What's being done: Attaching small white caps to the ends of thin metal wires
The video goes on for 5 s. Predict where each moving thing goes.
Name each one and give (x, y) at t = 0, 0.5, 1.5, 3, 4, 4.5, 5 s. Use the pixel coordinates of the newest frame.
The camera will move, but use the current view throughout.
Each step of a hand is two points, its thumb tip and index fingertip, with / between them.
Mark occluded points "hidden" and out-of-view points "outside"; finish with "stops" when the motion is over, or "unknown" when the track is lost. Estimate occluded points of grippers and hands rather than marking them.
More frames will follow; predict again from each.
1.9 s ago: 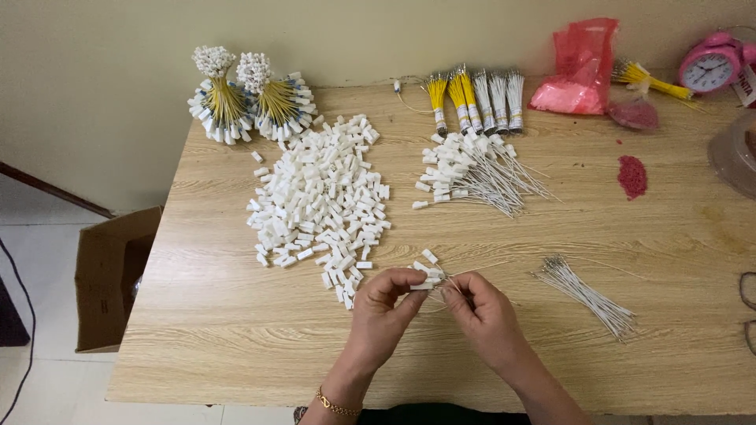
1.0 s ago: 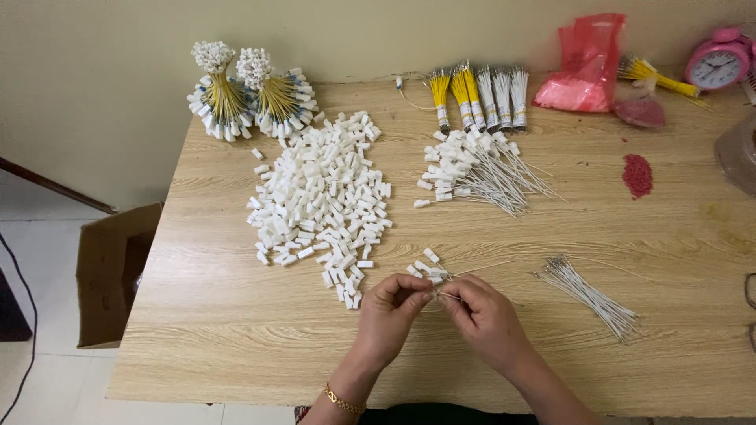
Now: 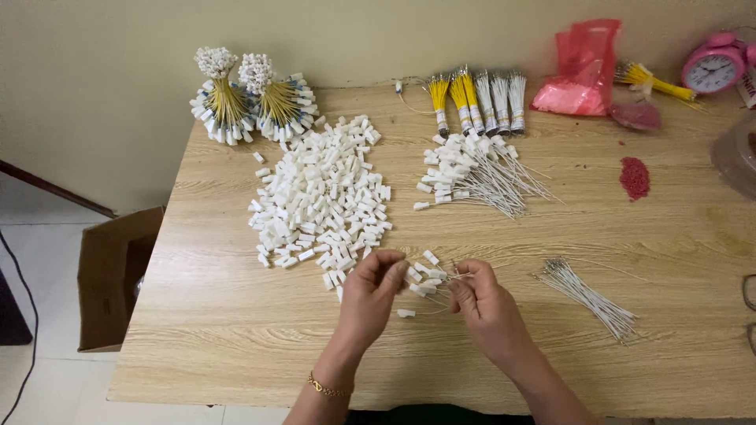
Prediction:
bundle of thin metal wires: (587, 297) (587, 297) (587, 297) (587, 297) (587, 297) (565, 278) (558, 270)
small bunch of white-capped wires: (430, 276) (430, 276) (430, 276) (432, 276) (472, 212) hidden hidden
small white cap: hidden (434, 289) (434, 281) (408, 299) hidden hidden hidden
small white cap: hidden hidden hidden hidden hidden (441, 324) (456, 335)
left hand: (402, 267)/(406, 262) (431, 281)/(432, 282) (424, 281)/(428, 274) (363, 258)/(366, 258) (415, 324)/(420, 300) (442, 329)/(444, 312) (454, 343)/(457, 323)
right hand: (452, 286)/(457, 272) (446, 293)/(441, 282) (445, 291)/(444, 292) (421, 302)/(448, 256) (501, 224)/(509, 207) (561, 292)/(582, 273) (576, 283)/(579, 281)

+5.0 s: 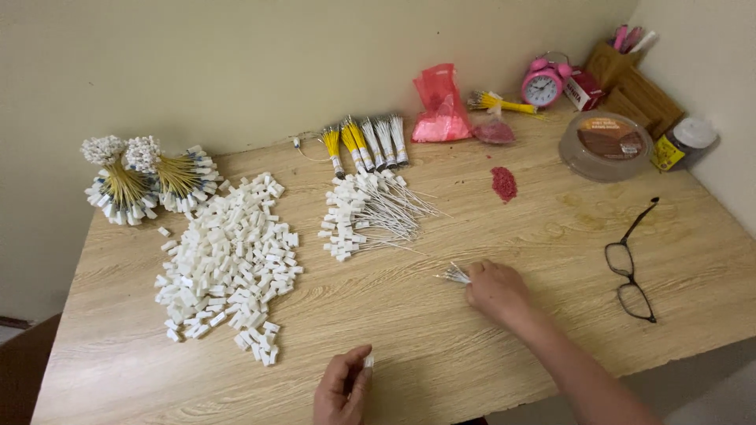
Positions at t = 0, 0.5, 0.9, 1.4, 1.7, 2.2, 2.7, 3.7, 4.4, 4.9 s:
bundle of thin metal wires: (463, 277) (449, 271) (358, 309) (376, 286) (377, 289) (372, 304) (432, 268) (368, 314) stops
small white cap: (369, 361) (357, 338) (314, 267) (295, 297) hidden hidden hidden (317, 316) (328, 324) (328, 314)
left hand: (368, 370)/(368, 349) (357, 348)/(357, 326) (325, 278)/(318, 263) (300, 302)/(302, 284) (320, 317)/(326, 309) (322, 325)/(327, 334) (325, 313)/(328, 324) (310, 313)/(312, 305) (320, 321)/(319, 318) (328, 316)/(328, 316)
right hand: (472, 285)/(477, 283) (443, 280)/(436, 286) (348, 321)/(343, 322) (364, 299)/(376, 312) (365, 305)/(375, 317) (359, 323)/(372, 336) (396, 287)/(399, 273) (345, 327)/(349, 328) (341, 331)/(354, 336) (354, 325)/(356, 322)

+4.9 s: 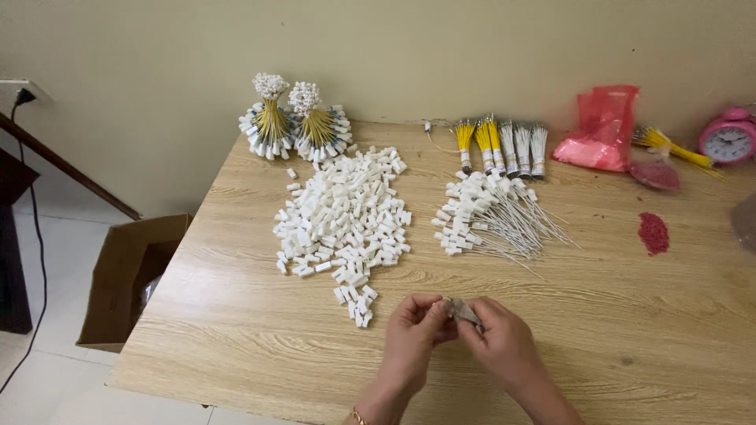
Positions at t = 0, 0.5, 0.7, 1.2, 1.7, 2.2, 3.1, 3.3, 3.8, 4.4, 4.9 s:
bundle of thin metal wires: (465, 313) (491, 297) (491, 304) (486, 313) (488, 312) (490, 316) (485, 323) (480, 322) (474, 321) (477, 321) (528, 306)
small white cap: hidden hidden hidden hidden hidden hidden (440, 304) (448, 310) (447, 308) (455, 311) (461, 307)
left hand: (445, 305)/(443, 305) (373, 266)/(382, 249) (375, 267)/(390, 252) (402, 267)/(407, 262) (448, 314)/(453, 314) (440, 307)/(445, 297) (429, 303)/(436, 291) (437, 306)/(445, 296) (436, 304)/(441, 294) (446, 307)/(450, 301) (458, 305)/(460, 300)
right hand: (463, 323)/(464, 321) (480, 303)/(483, 295) (478, 312)/(473, 313) (464, 309)/(468, 318) (469, 313)/(461, 315) (466, 316)/(464, 313) (465, 325)/(476, 337) (460, 324)/(468, 330) (465, 328)/(473, 333) (468, 329)/(462, 318) (511, 301)/(497, 305)

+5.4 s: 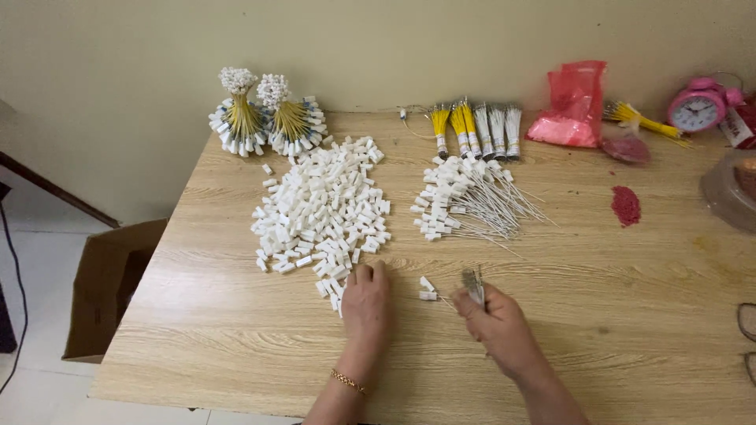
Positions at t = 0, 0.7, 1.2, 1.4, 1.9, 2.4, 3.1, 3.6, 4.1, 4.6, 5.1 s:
bundle of thin metal wires: (477, 293) (465, 301) (465, 302) (467, 300) (460, 303) (457, 305) (448, 307) (454, 306) (528, 279) (466, 303) (463, 302)
small white cap: hidden hidden hidden hidden (421, 289) (429, 296) (430, 297) (424, 304) (418, 310) stops
left hand: (373, 302)/(379, 271) (432, 294)/(432, 299) (430, 292)/(433, 303) (421, 290)/(427, 284) (413, 286)/(415, 277) (416, 290)/(418, 284) (422, 289)/(421, 287) (435, 293)/(431, 295) (390, 281)/(388, 271) (342, 326)/(352, 293) (345, 333)/(356, 315)
right hand: (456, 298)/(465, 311) (445, 305)/(446, 309) (444, 307)/(442, 298) (450, 303)/(452, 312) (443, 306)/(446, 308) (447, 313)/(450, 308) (444, 317)/(440, 303) (454, 313)/(452, 312) (510, 278)/(507, 282) (442, 309)/(437, 308) (440, 309)/(436, 314)

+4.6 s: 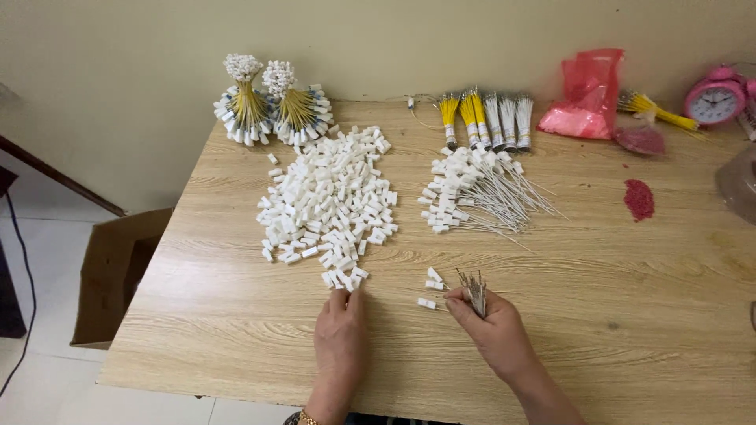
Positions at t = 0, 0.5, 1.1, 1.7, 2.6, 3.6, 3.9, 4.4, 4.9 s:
bundle of thin metal wires: (476, 296) (473, 296) (468, 311) (460, 310) (473, 301) (479, 297) (471, 301) stops
small white cap: hidden hidden (422, 294) (430, 297) (440, 296) (434, 295) hidden hidden hidden
left hand: (350, 318)/(360, 285) (353, 325)/(363, 307) (420, 296)/(419, 282) (428, 300)/(424, 291) (443, 300)/(436, 291) (394, 273)/(393, 266) (435, 294)/(437, 282) (436, 293)/(435, 296) (440, 297)/(439, 301)
right hand: (452, 303)/(447, 301) (449, 303)/(445, 307) (450, 309)/(450, 312) (445, 313)/(457, 321) (465, 301)/(461, 280) (459, 298)/(449, 298) (455, 303)/(447, 304) (455, 302)/(445, 294) (448, 307)/(445, 296)

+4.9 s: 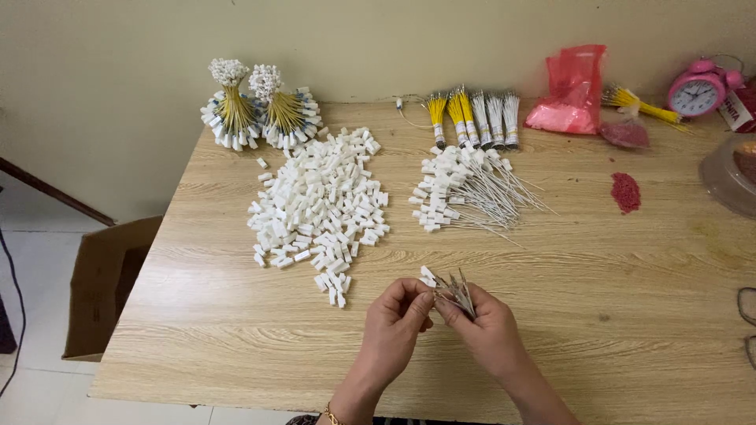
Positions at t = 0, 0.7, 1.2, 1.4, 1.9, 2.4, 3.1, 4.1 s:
bundle of thin metal wires: (462, 297) (462, 300) (456, 305) (453, 303) (455, 302) (449, 304) (527, 276) (460, 295)
left hand: (430, 295)/(430, 299) (413, 287)/(414, 281) (408, 284)/(410, 290) (407, 282)/(411, 290) (415, 285)/(413, 291) (421, 286)/(420, 291) (427, 287)/(420, 274) (398, 289)/(399, 280)
right hand: (439, 305)/(437, 294) (442, 303)/(436, 294) (439, 309)/(445, 314) (441, 310)/(450, 319) (438, 307)/(445, 306) (444, 312)/(444, 303) (510, 275)/(500, 262) (442, 302)/(438, 302)

